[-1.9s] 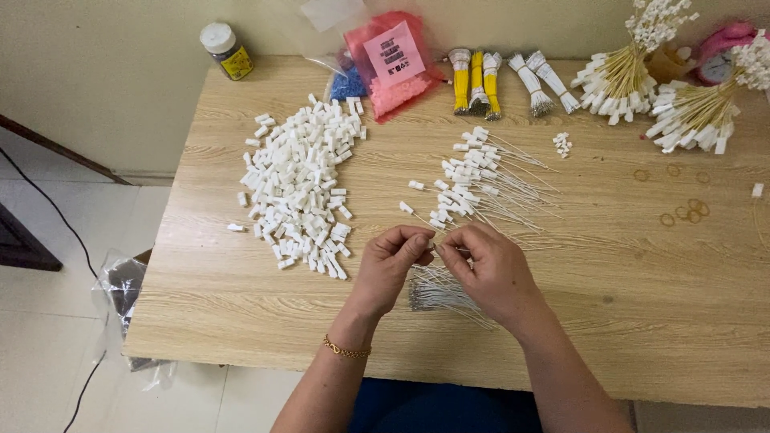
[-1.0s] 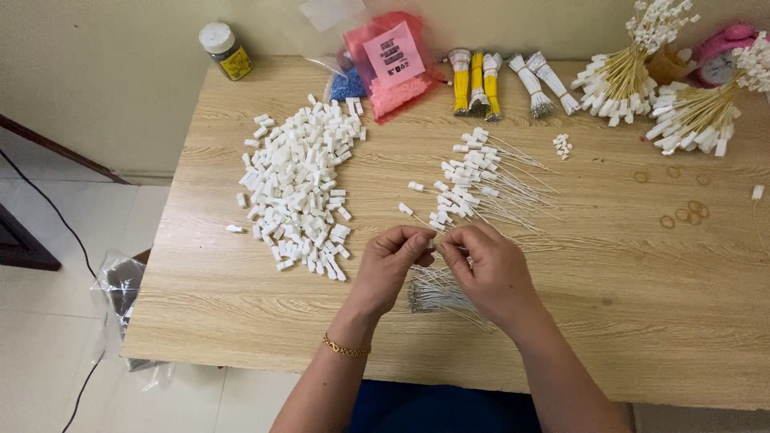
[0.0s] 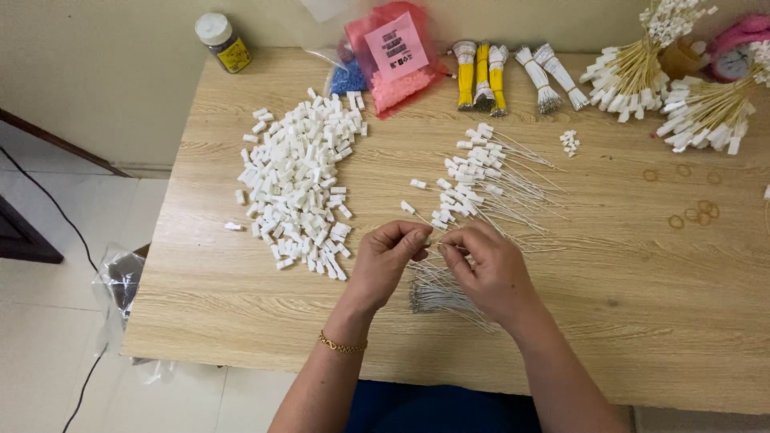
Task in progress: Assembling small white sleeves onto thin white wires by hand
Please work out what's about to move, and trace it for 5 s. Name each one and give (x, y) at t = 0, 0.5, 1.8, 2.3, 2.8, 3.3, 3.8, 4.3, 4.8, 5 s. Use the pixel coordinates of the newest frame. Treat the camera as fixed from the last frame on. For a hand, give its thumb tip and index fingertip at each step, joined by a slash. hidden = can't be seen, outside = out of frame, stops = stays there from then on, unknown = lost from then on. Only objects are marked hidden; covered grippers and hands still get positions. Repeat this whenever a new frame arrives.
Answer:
small white sleeve: hidden hidden hidden (377, 210) (402, 231) (411, 235) (413, 235) (421, 236) (427, 217) hidden
thin white wire: hidden hidden hidden (415, 232) (448, 254) (450, 259) (451, 255) (449, 254) (459, 233) hidden
left hand: (424, 230)/(429, 228) (429, 235)/(431, 234) (352, 210)/(343, 206) (380, 212)/(380, 201) (391, 222)/(396, 212) (397, 225)/(400, 224) (400, 224)/(400, 225) (411, 222)/(408, 225) (413, 214)/(397, 204) (356, 202)/(345, 182)
right hand: (443, 248)/(441, 246) (444, 249)/(445, 248) (397, 246)/(407, 238) (415, 228)/(411, 228) (426, 253)/(426, 251) (431, 250)/(433, 250) (433, 248)/(435, 249) (433, 242)/(434, 250) (446, 222)/(447, 223) (474, 205)/(477, 203)

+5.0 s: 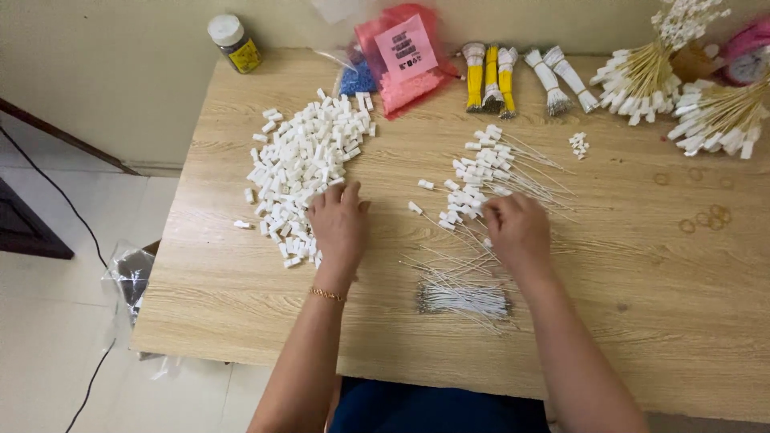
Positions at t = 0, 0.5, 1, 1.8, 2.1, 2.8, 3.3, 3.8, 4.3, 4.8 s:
thin white wire: hidden hidden (479, 233) (478, 254) (488, 246) (481, 248) (471, 255) (466, 258) (464, 243) hidden
left hand: (366, 205)/(357, 186) (353, 214)/(353, 213) (368, 224)/(369, 221) (444, 242)/(445, 229) (442, 237)/(446, 229) (423, 224)/(444, 221) (418, 225)/(443, 236) (427, 223)/(444, 240) (433, 215)/(442, 227) (347, 199)/(347, 197)
right hand: (486, 210)/(488, 209) (430, 254)/(435, 255) (463, 232)/(462, 228) (456, 249)/(454, 247) (472, 238)/(469, 239) (457, 248)/(457, 243) (455, 257)/(457, 254) (446, 257)/(445, 254) (447, 241)/(449, 240) (481, 208)/(480, 207)

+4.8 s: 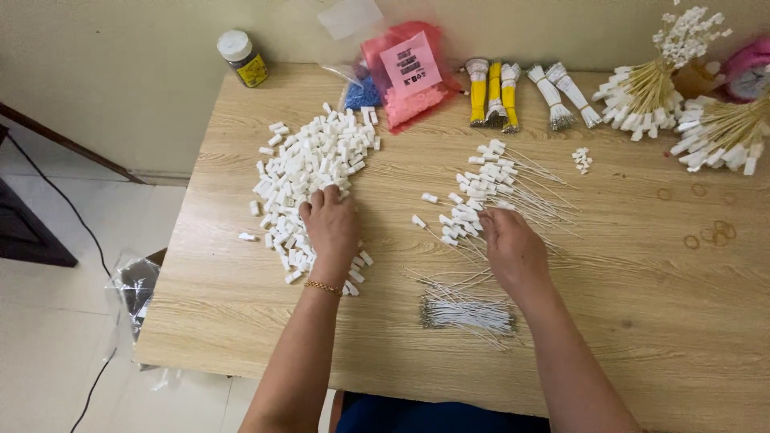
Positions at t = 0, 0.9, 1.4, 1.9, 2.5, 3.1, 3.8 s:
left hand: (351, 210)/(351, 208) (438, 252)/(446, 247) (425, 239)/(436, 235) (424, 237)/(440, 234) (432, 243)/(443, 235) (427, 238)/(440, 233) (434, 239)/(447, 234)
right hand: (485, 222)/(483, 220) (455, 257)/(451, 252) (463, 257)/(462, 254) (457, 253)/(460, 251) (463, 263)/(464, 258) (465, 259)/(468, 257) (468, 259)/(466, 256)

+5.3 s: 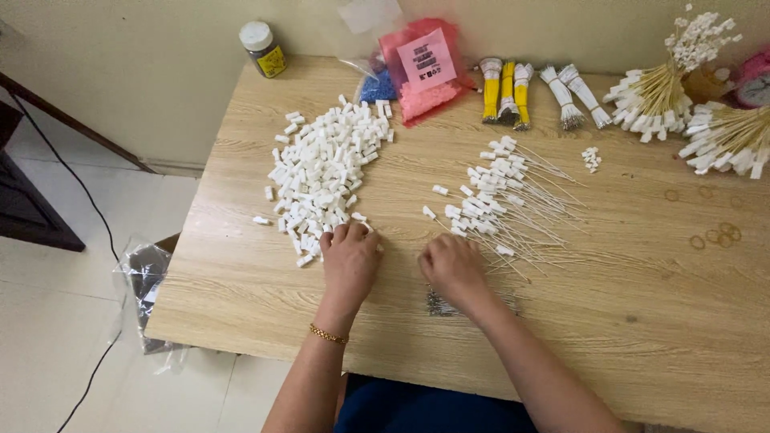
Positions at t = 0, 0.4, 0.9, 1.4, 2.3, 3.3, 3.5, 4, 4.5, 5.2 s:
small white sleeve: hidden (396, 235) (454, 233) (457, 235) (442, 231) (443, 235) (447, 237) (454, 230) hidden hidden
thin white wire: hidden (464, 234) (483, 247) (494, 243) (484, 251) (482, 252) (477, 249) (480, 241) hidden hidden
left hand: (378, 252)/(376, 242) (399, 242)/(392, 237) (446, 231)/(452, 223) (453, 233)/(460, 229) (427, 218)/(433, 221) (433, 219)/(437, 229) (435, 221)/(438, 232) (443, 226)/(425, 214) (367, 233)/(362, 231) (448, 237)/(441, 215)
right hand: (425, 265)/(431, 267) (459, 234)/(459, 233) (466, 245)/(466, 240) (478, 235)/(475, 233) (469, 245)/(470, 245) (467, 246)/(472, 244) (464, 247)/(466, 247) (465, 234)/(467, 230) (486, 234)/(483, 219) (478, 239)/(475, 231)

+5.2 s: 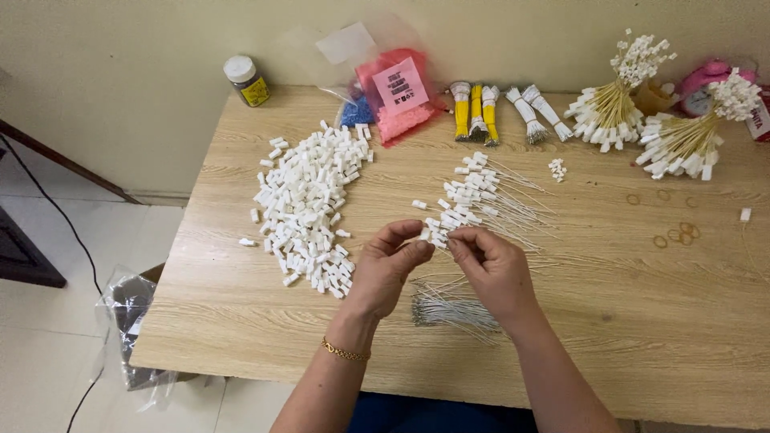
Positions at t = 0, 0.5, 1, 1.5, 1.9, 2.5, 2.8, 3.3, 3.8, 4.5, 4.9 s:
left hand: (426, 245)/(419, 225) (426, 243)/(424, 228) (420, 241)/(420, 228) (423, 241)/(423, 227) (424, 241)/(425, 230) (425, 238)/(426, 229) (425, 237)/(426, 228) (422, 234)/(423, 225) (425, 238)/(427, 229) (341, 249)/(339, 238) (345, 239)/(341, 238)
right hand: (452, 244)/(449, 237) (455, 247)/(455, 245) (451, 251)/(456, 252) (450, 252)/(452, 251) (454, 249)/(453, 250) (452, 246)/(453, 249) (451, 244)/(452, 248) (454, 243)/(456, 246) (448, 243)/(449, 245) (448, 237)/(454, 229) (419, 277)/(425, 276)

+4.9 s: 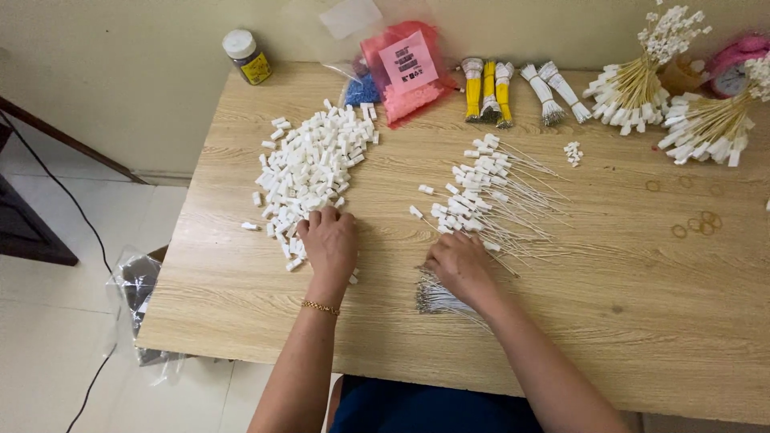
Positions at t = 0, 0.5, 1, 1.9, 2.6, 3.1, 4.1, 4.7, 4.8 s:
small white sleeve: hidden (396, 211) (424, 225) (431, 229) (434, 236) (435, 237) (434, 243) hidden hidden
thin white wire: hidden (442, 237) (467, 239) (472, 244) (476, 242) (475, 247) (461, 248) hidden hidden
left hand: (350, 225)/(347, 225) (396, 221)/(394, 210) (433, 233)/(429, 212) (419, 222)/(431, 223) (421, 222)/(435, 228) (423, 223)/(437, 229) (425, 229)/(432, 235) (331, 250)/(327, 240) (334, 250)/(330, 239)
right hand: (425, 266)/(432, 265) (434, 250)/(438, 253) (447, 235)/(447, 232) (455, 240)/(455, 239) (462, 241)/(463, 239) (454, 243)/(460, 245) (444, 245)/(450, 252) (435, 274)/(442, 272) (435, 281)/(442, 276)

